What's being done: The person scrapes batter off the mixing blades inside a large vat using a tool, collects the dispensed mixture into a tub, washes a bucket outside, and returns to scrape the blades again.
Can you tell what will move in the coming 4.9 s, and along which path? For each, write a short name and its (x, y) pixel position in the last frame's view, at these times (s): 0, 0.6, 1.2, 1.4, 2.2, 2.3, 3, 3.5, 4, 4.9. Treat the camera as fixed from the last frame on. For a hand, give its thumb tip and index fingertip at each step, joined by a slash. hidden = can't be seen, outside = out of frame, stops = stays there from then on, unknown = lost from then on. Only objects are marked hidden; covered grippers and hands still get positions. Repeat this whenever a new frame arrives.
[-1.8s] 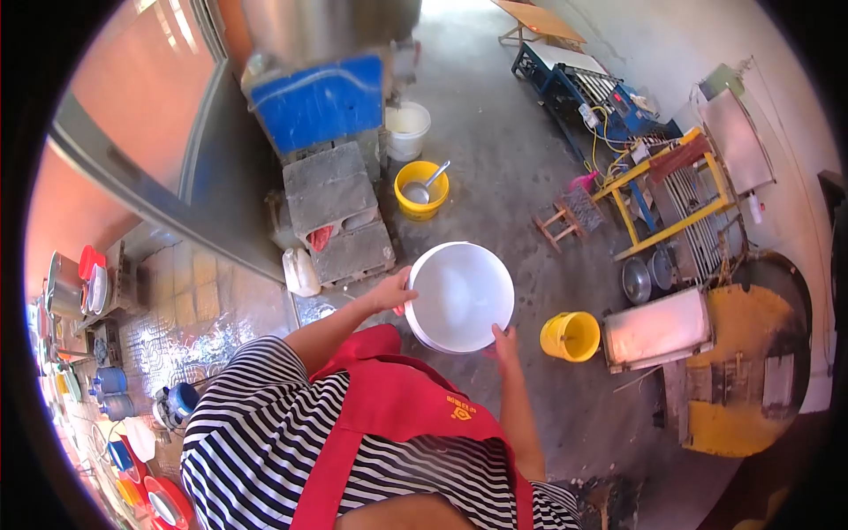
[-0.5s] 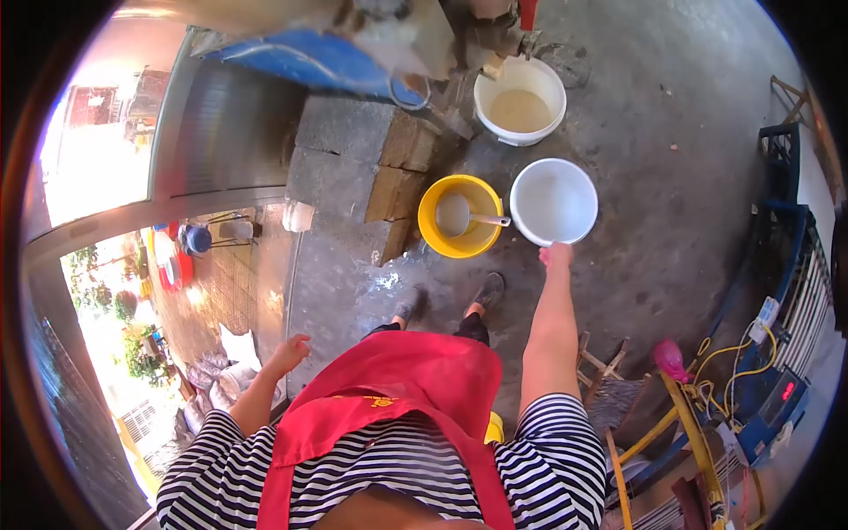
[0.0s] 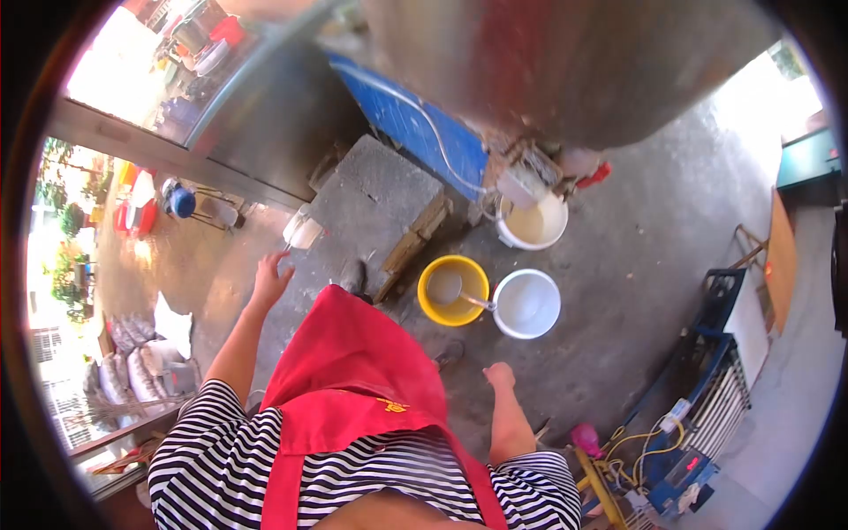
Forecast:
long metal scraper with dark handle: hidden hidden outside outside hidden hidden outside outside (613, 25) (618, 10)
left hand: (291, 271)/(287, 253) outside unknown
right hand: (486, 366)/(491, 371) (505, 311)/(514, 309) unknown

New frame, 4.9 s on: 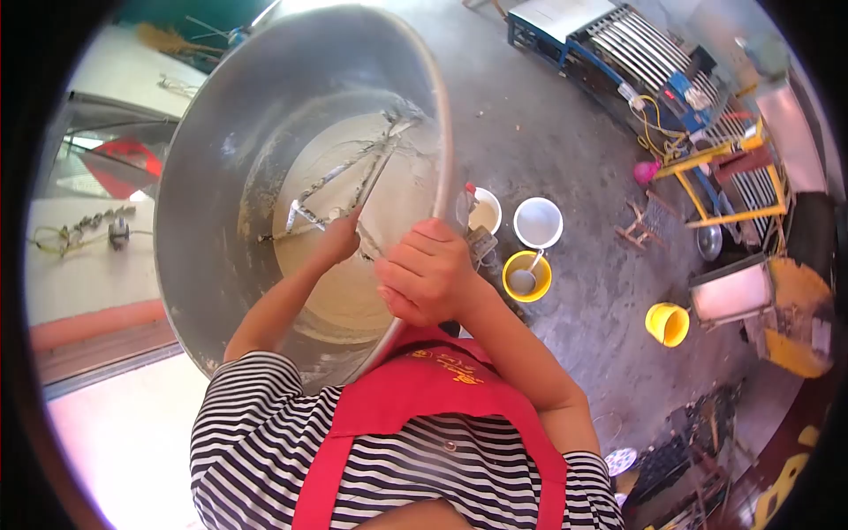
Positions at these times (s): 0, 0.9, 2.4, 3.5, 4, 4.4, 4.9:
long metal scraper with dark handle: (374, 182) (350, 301) (384, 266) (272, 290) (347, 343) (295, 333) (288, 285)
left hand: (351, 235)/(358, 208) (343, 313)/(355, 290) (336, 307)/(354, 283) (256, 332)/(262, 318) (318, 369)/(329, 352) (270, 374)/(278, 350) (281, 326)/(286, 314)

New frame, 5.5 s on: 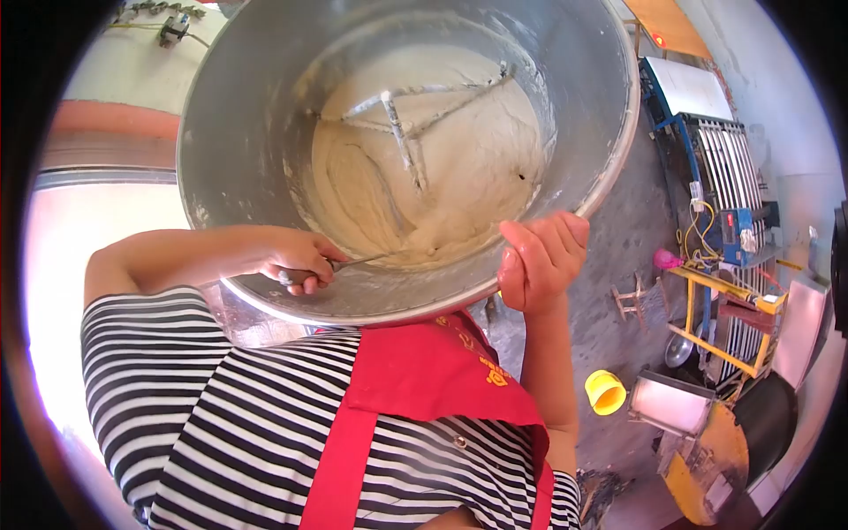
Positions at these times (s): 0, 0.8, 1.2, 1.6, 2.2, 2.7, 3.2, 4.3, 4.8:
long metal scraper with dark handle: (360, 261) (366, 218) (375, 224) (427, 213) (451, 180) (480, 135) hidden (443, 139) (441, 190)
left hand: (328, 279)/(343, 264) (295, 237)/(334, 218) (313, 225)/(342, 215) (357, 234)/(387, 219) (386, 223)/(402, 197) (457, 168)/(464, 146) (450, 235)/(467, 212) (402, 179)/(416, 155) (409, 239)/(412, 211)
right hand: (510, 246)/(510, 228) (512, 249)/(507, 225) (511, 251)/(508, 225) (507, 251)/(509, 226) (505, 253)/(518, 244) (509, 253)/(518, 236) (505, 254)/(519, 246) (507, 253)/(519, 240) (509, 252)/(516, 232)

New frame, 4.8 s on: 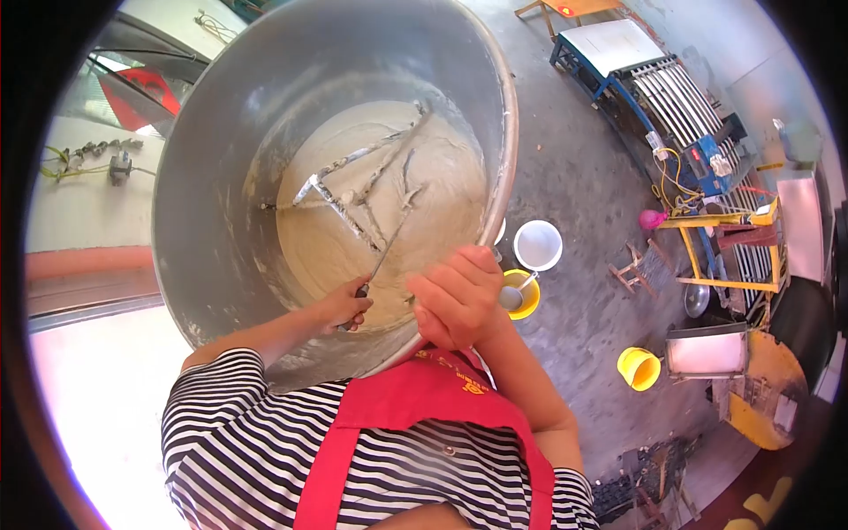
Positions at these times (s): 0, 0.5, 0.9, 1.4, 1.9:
long metal scraper with dark handle: (387, 249) (416, 247) (398, 256) (375, 268) (353, 280)
left hand: (371, 304)/(369, 276) (390, 308)/(394, 282) (392, 311)/(403, 284) (375, 325)/(388, 300) (356, 289)/(366, 266)
right hand: (420, 304)/(421, 284) (418, 307)/(419, 283) (421, 307)/(436, 300) (420, 306)/(433, 296) (419, 305)/(439, 304)

